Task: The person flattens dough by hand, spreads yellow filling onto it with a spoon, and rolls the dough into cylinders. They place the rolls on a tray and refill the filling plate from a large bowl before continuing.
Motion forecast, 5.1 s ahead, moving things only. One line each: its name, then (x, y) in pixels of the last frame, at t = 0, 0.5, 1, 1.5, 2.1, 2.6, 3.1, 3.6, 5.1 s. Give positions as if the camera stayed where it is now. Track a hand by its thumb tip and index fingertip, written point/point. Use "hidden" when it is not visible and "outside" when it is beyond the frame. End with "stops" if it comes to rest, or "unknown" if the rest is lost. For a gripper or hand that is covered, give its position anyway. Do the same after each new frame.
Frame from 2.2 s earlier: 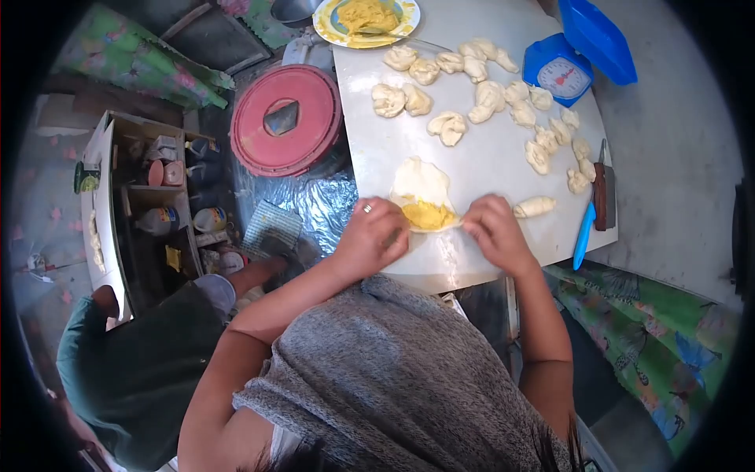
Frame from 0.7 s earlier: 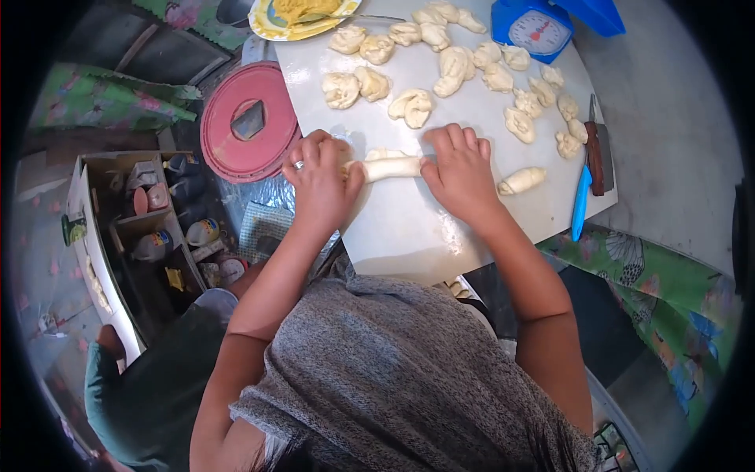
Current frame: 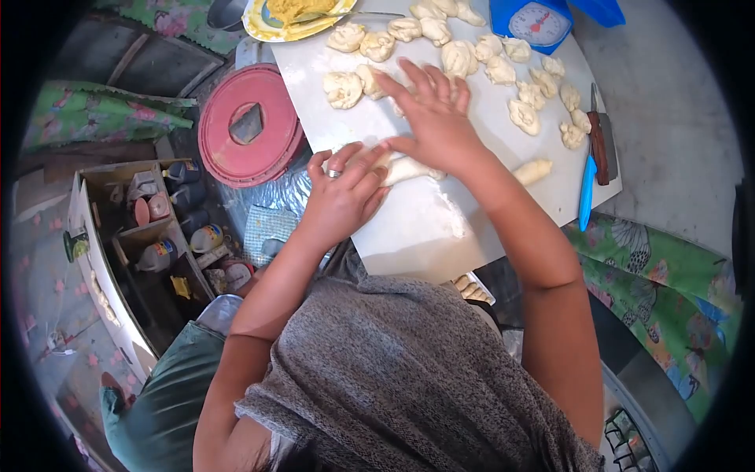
dough piece with yellow filling: (407, 169) (405, 169) (396, 165) (386, 150) (395, 140) (479, 198) stops
pale dough piece: (398, 105) (398, 105) (398, 105) (398, 105) (398, 105) (398, 105) (409, 204) (398, 195) (393, 219)
left hand: (382, 192)/(380, 172) (382, 194)/(378, 172) (378, 184)/(371, 165) (372, 166)/(362, 146) (381, 156)/(376, 133) (427, 178)/(427, 147) (409, 202)/(411, 177) (370, 198)/(368, 173) (414, 206)/(421, 161)
right hand: (386, 144)/(381, 78) (378, 128)/(389, 63) (421, 179)/(418, 164) (406, 157)/(405, 133) (399, 145)/(398, 127) (434, 101)/(432, 78) (412, 190)/(409, 177) (360, 233)/(364, 180) (409, 255)/(413, 224)

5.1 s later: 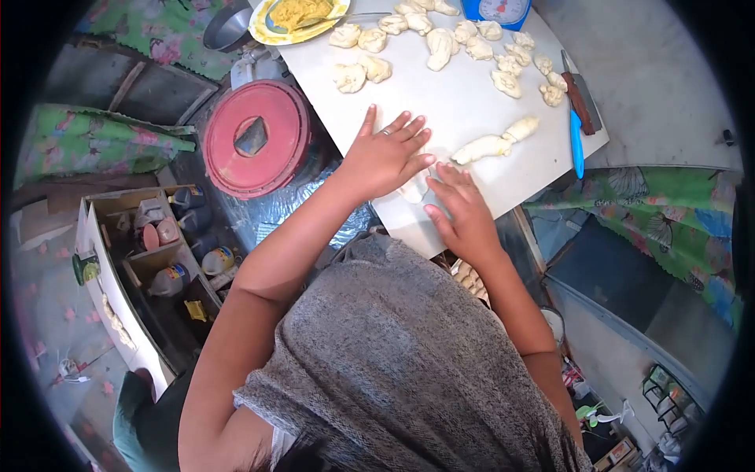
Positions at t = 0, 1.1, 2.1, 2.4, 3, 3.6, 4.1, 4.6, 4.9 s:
pale dough piece: (409, 175) (402, 157) (403, 177) (399, 173) (412, 183) (407, 165) stops
metal spoon: (340, 17) (340, 17) (340, 17) (340, 17) (340, 17) (340, 17) outside (324, 17) (354, 27)
left hand: (426, 165)/(425, 128) (403, 175)/(399, 127) unknown
right hand: (429, 209)/(428, 179) (400, 195)/(417, 152) (396, 207)/(408, 151) (381, 238)/(388, 186) (419, 228)/(427, 179) (367, 60)/(362, 37) outside (351, 14)/(349, 15) (384, 31)/(378, 40)

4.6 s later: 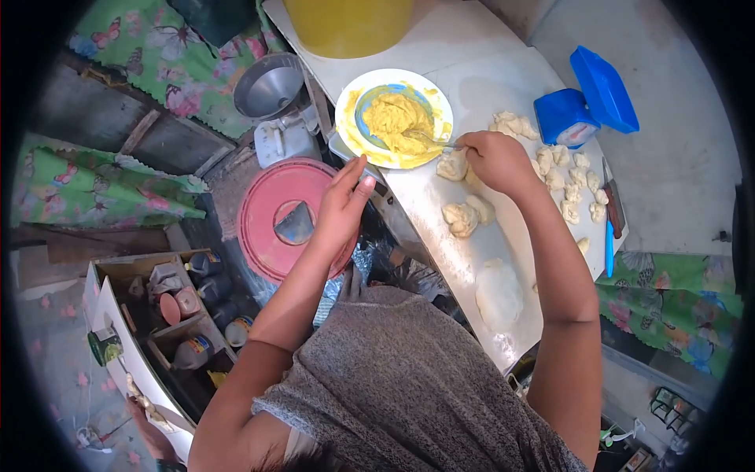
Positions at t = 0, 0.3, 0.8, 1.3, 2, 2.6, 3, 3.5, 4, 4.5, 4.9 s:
metal spoon: (438, 143) (483, 178) (518, 316) (524, 317) (524, 312) (537, 301) (519, 315) (511, 317) (461, 140) (445, 140) (445, 140)
left hand: (370, 180)/(363, 159) (364, 189)/(354, 164) (406, 263)/(394, 233) (413, 291)/(398, 262) (395, 282)/(385, 254) (389, 246)/(383, 216) (390, 234)/(386, 205) (399, 251)/(396, 221) (428, 273)/(427, 251) (491, 342)/(495, 332) (494, 326)/(493, 324)
right hand: (470, 149)/(461, 144) (512, 191)/(500, 193) (536, 324)/(541, 323) (547, 321)/(552, 322) (546, 317)/(552, 316) (555, 309)/(559, 310) (542, 320)/(548, 320) (534, 323)/(540, 322) (481, 154)/(487, 141) (530, 323)/(529, 319) (526, 312)/(525, 307)

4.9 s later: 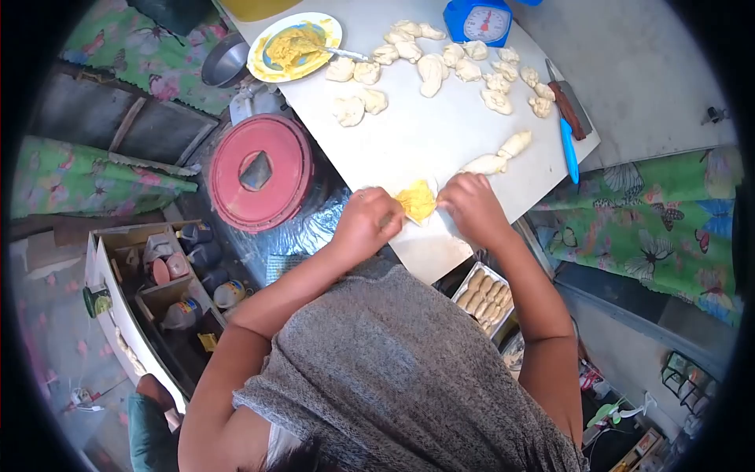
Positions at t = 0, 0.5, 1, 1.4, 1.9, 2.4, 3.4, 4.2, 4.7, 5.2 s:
pale dough piece: (414, 192) (413, 188) (413, 190) (411, 187) (412, 186) (407, 177) (400, 161) (395, 163) (405, 166) (397, 163)
left hand: (398, 218)/(395, 214) (386, 205)/(382, 201) (394, 224)/(393, 217) (383, 196)/(380, 193) (388, 204)/(385, 197) (375, 194)/(374, 185) (380, 171)/(375, 151) (375, 164)/(370, 159) (378, 181)/(376, 170) (375, 176)/(375, 164)
right hand: (444, 206)/(441, 199) (434, 221)/(435, 212) (432, 217)/(433, 208) (439, 178)/(438, 174) (440, 193)/(438, 187) (438, 179)/(435, 172) (421, 163)/(413, 143) (404, 159)/(406, 149) (390, 143)/(397, 99) (405, 172)/(398, 157)

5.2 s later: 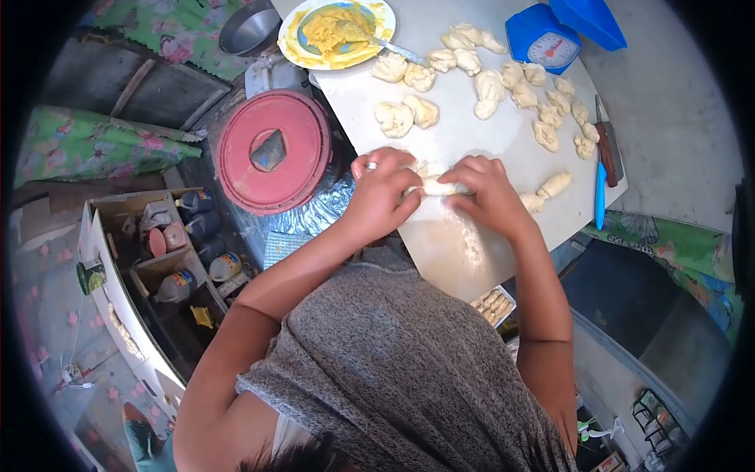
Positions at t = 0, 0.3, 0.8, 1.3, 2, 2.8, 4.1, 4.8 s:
pale dough piece: (438, 184) (429, 177) (435, 160) (510, 156) (513, 162) (516, 169) stops
pale dough piece: (421, 111) (421, 111) (421, 111) (421, 111) (469, 181) (455, 195) (448, 201) (453, 207)
left hand: (417, 200)/(419, 187) (403, 173)/(405, 165) (418, 168)/(418, 150) (384, 161)/(380, 142) (359, 151)/(358, 133) (449, 213)/(461, 177) (444, 218)/(445, 175) (427, 261)/(437, 215)
right hand: (449, 201)/(444, 183) (451, 184)/(447, 172) (449, 168)/(447, 144) (518, 145)/(507, 145) (471, 172)/(479, 151) (422, 263)/(444, 220) (451, 188)/(465, 151) (448, 252)/(469, 212)

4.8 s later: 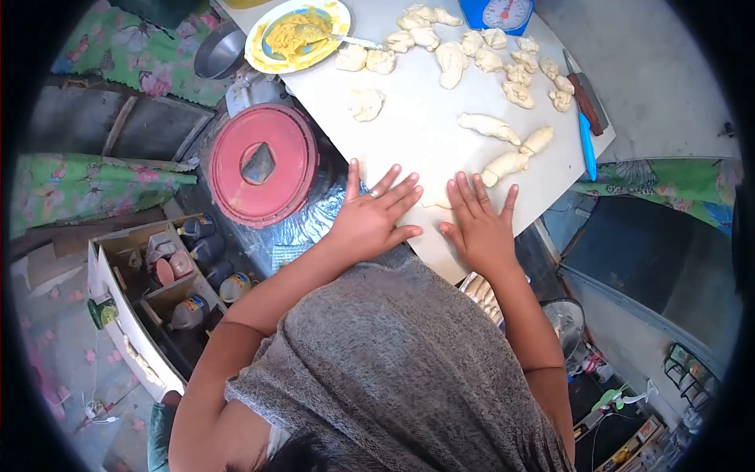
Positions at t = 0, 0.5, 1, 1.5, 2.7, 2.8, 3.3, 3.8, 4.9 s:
metal spoon: (342, 38) (342, 38) (342, 38) (342, 38) (342, 38) (342, 38) (335, 36) (321, 31) (467, 201)
left hand: (419, 236)/(420, 188) (427, 235)/(422, 181) (433, 185)/(420, 140) (430, 180)/(423, 133) (417, 251)/(417, 194) (419, 257)/(425, 204) (404, 265)/(430, 225) (298, 179)/(293, 144) (374, 223)/(376, 198)
right hand: (439, 223)/(452, 180) (418, 261)/(427, 212) (423, 167)/(431, 128) (441, 172)/(455, 131) (419, 265)/(431, 214) (427, 265)/(431, 215) (356, 48)/(346, 35) (356, 24)/(335, 21) (499, 219)/(492, 209)

